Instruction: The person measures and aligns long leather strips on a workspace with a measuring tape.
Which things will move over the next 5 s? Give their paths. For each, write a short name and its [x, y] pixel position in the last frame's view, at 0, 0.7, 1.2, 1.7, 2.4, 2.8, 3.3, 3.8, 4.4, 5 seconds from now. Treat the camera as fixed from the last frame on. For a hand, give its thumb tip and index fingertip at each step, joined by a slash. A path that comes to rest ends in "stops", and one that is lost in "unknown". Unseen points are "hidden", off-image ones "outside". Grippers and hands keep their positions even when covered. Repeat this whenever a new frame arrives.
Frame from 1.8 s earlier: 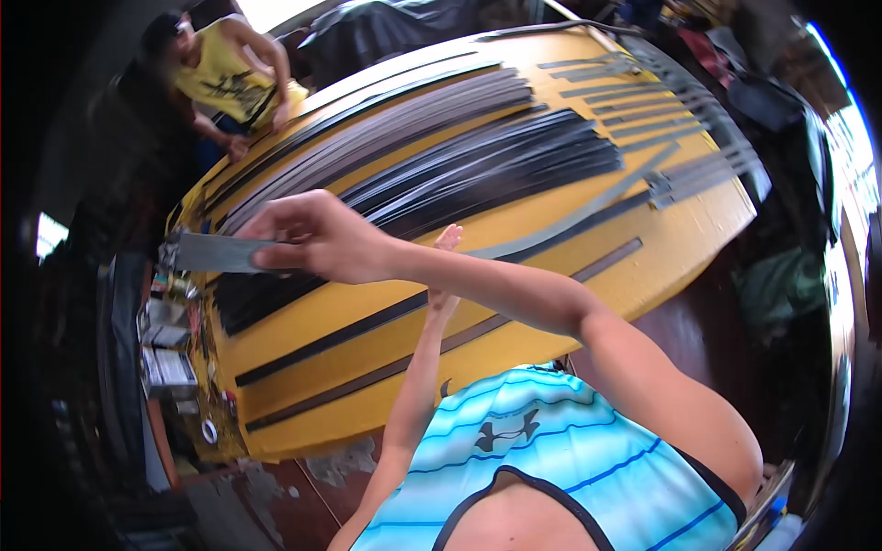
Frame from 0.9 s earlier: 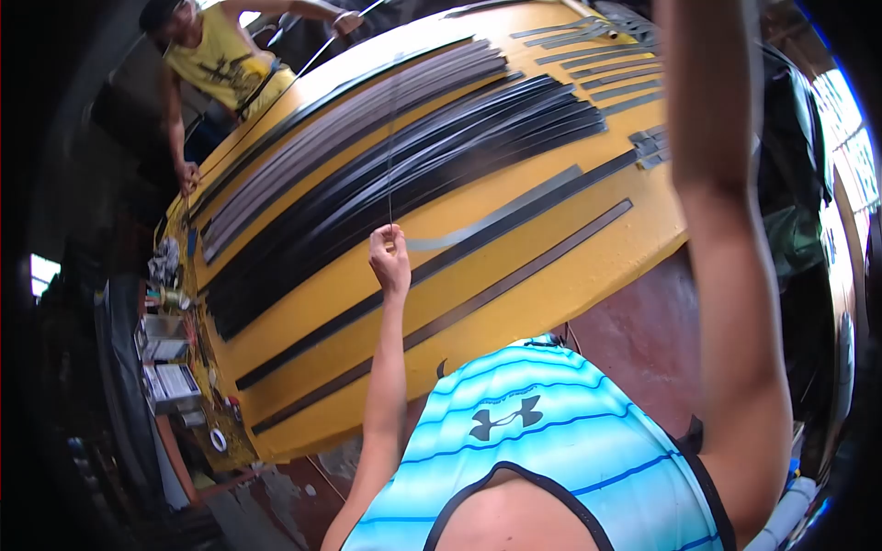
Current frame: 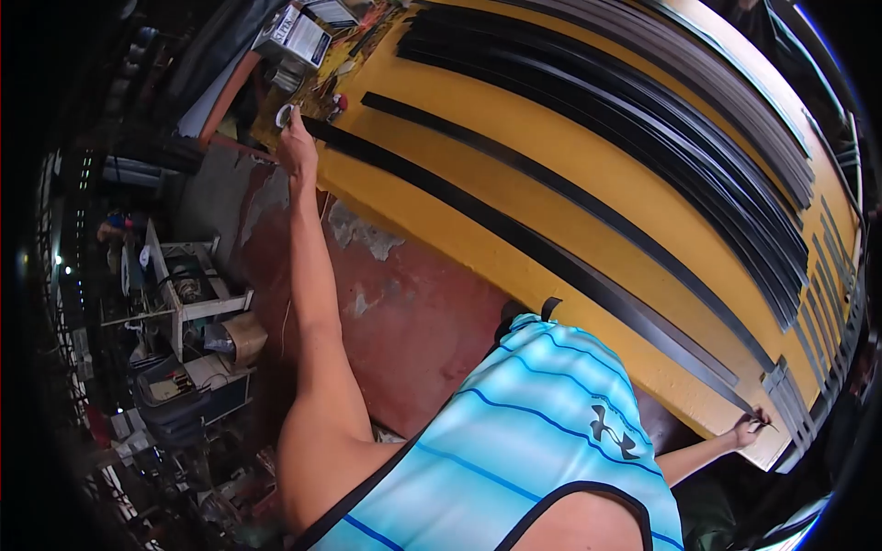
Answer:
long black leather strip with grey underside: [531, 244] [506, 255] [517, 271] [552, 284] [595, 302] [676, 359] [702, 382] [683, 367] [718, 376] [715, 377]
left hand: [300, 127]/[297, 106] [337, 180]/[331, 161] [325, 169]/[318, 152] [317, 175]/[313, 153] [680, 332]/[689, 328] [702, 403]/[718, 392] [714, 412]/[728, 403] [716, 389]/[732, 379] [713, 384]/[726, 376] [708, 382]/[720, 371]
right hand: [768, 427]/[768, 426] [731, 414]/[733, 409] [736, 420]/[743, 412] [719, 396]/[716, 400] [720, 402]/[715, 404] [716, 404]/[709, 409] [734, 388]/[732, 394] [719, 393]/[730, 381] stops

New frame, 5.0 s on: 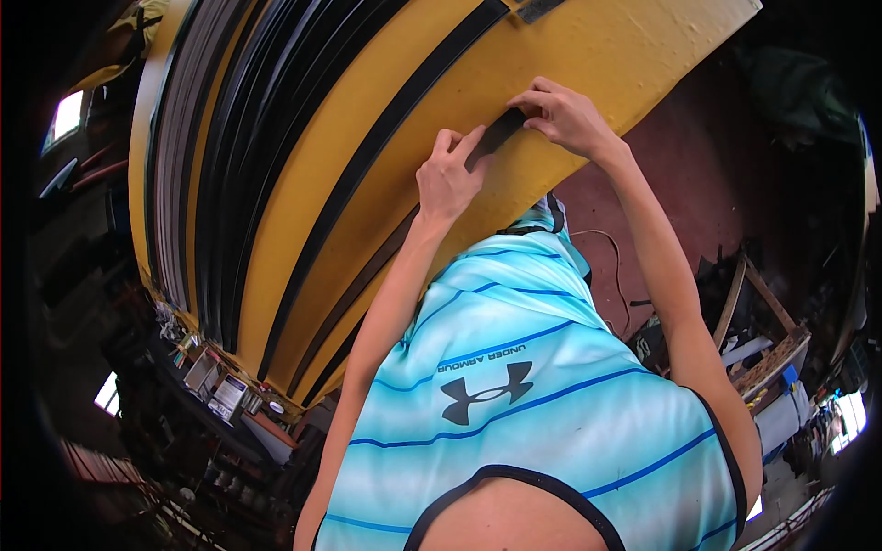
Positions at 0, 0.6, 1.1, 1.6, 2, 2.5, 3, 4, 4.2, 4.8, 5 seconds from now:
right hand: [528, 126]/[512, 105] [531, 122]/[513, 103] [530, 123]/[514, 105] [530, 124]/[513, 105] [517, 134]/[510, 104] [516, 128]/[511, 97] [536, 105]/[525, 88] [534, 109]/[521, 103] [533, 110]/[522, 102] unknown

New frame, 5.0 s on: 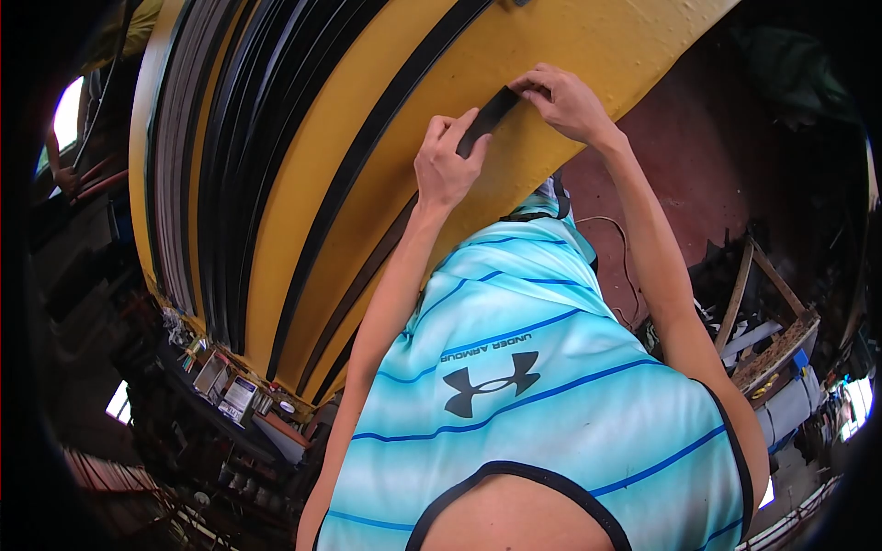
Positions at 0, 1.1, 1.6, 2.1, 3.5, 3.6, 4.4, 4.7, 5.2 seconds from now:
long black leather strip with grey underside: [480, 127] [483, 126] [483, 125] [483, 126] [463, 146] stops
left hand: [488, 138]/[474, 112] [487, 140]/[474, 114] [487, 140]/[476, 114] [485, 142]/[475, 114] [453, 164]/[447, 141] stops
right hand: [528, 92]/[516, 87] [524, 97]/[517, 88] [510, 99]/[516, 89] [512, 95]/[514, 91] [527, 104]/[507, 95] [529, 108]/[507, 95] [518, 127]/[501, 93] [518, 128]/[500, 94] [514, 131]/[491, 105]

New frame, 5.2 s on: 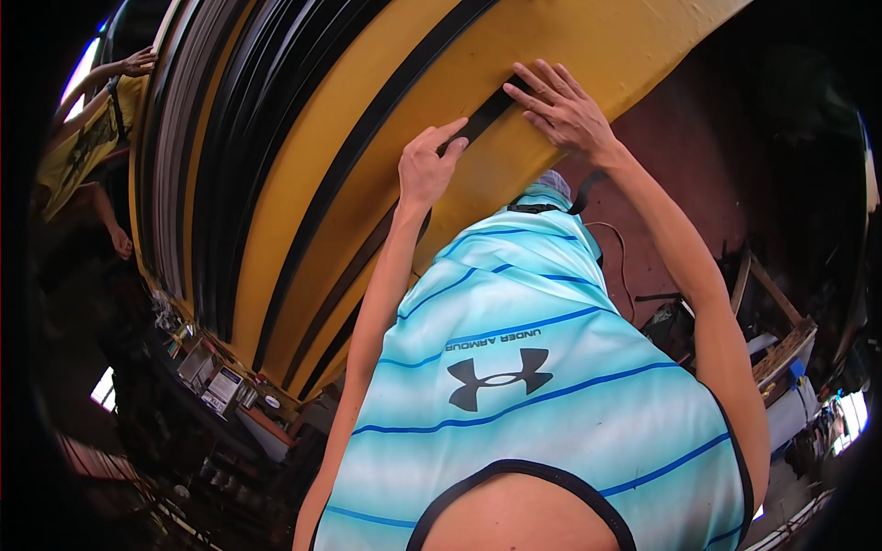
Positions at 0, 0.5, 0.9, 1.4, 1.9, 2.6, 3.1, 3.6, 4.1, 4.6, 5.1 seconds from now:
long black leather strip with grey underside: [475, 125] [476, 126] [468, 131] [470, 132] [473, 129] [475, 130] [478, 127] [470, 131] [475, 127] [474, 128] [462, 145]
left hand: [465, 142]/[462, 120] [468, 141]/[465, 119] [462, 144]/[461, 123] [462, 145]/[461, 123] [466, 142]/[463, 120] [470, 140]/[466, 121] [473, 139]/[467, 120] [468, 133]/[452, 123] [468, 135]/[449, 125] [467, 136]/[449, 127] [458, 157]/[436, 171]
right hand: [526, 114]/[505, 85] [513, 128]/[494, 93] [519, 121]/[509, 83] [510, 124]/[495, 89] [503, 136]/[484, 101] [503, 138]/[484, 106] [505, 137]/[486, 106] [484, 149]/[464, 115] [511, 118]/[499, 79] [524, 112]/[515, 72] [527, 101]/[519, 64]

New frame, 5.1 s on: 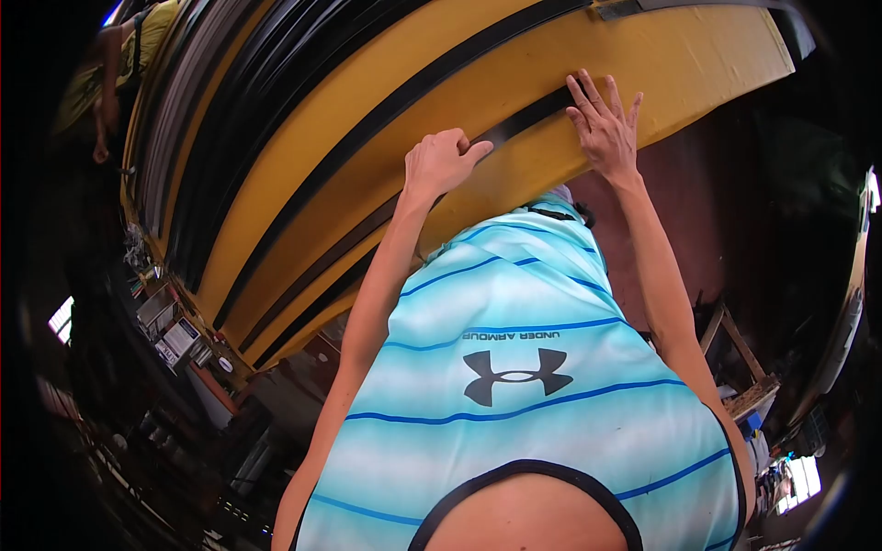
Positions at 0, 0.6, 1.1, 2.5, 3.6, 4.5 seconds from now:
long black leather strip with grey underside: [496, 136] [487, 143] [478, 151] stops
left hand: [489, 147]/[463, 156] [480, 147]/[468, 159] [471, 159]/[457, 174] stops
right hand: [567, 112]/[570, 77] [565, 106]/[569, 83] [531, 118]/[539, 102] [508, 131]/[531, 117] stops

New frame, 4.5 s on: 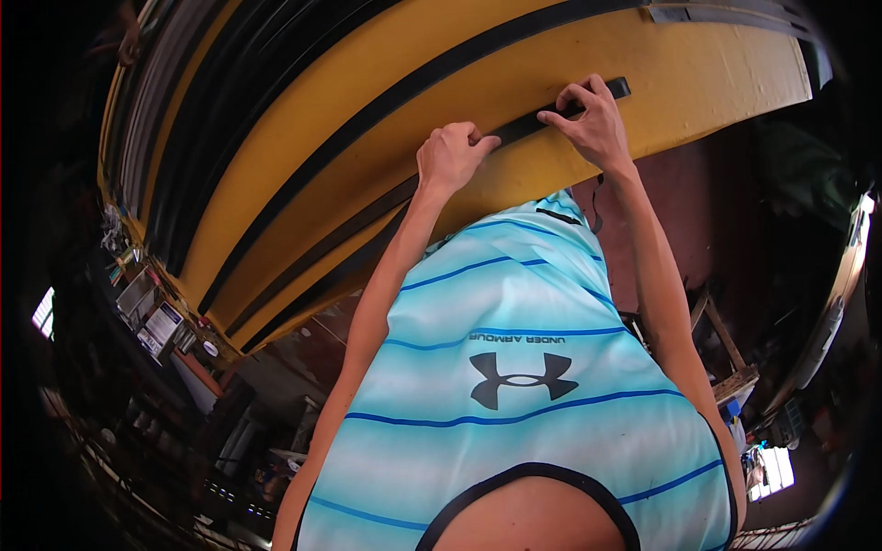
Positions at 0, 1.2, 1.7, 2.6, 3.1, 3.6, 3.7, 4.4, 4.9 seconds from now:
long black leather strip with grey underside: [503, 135] [417, 207] [414, 197] [429, 199] [489, 150] stops
left hand: [496, 141]/[476, 151] [497, 143]/[471, 162] [505, 137]/[490, 144] [496, 156]/[483, 160] [490, 152]/[475, 167] stops
right hand: [544, 115]/[566, 106] [603, 117]/[612, 79] [625, 102]/[632, 75] [567, 126]/[559, 103] [554, 126]/[577, 95] [554, 124]/[589, 95] stops

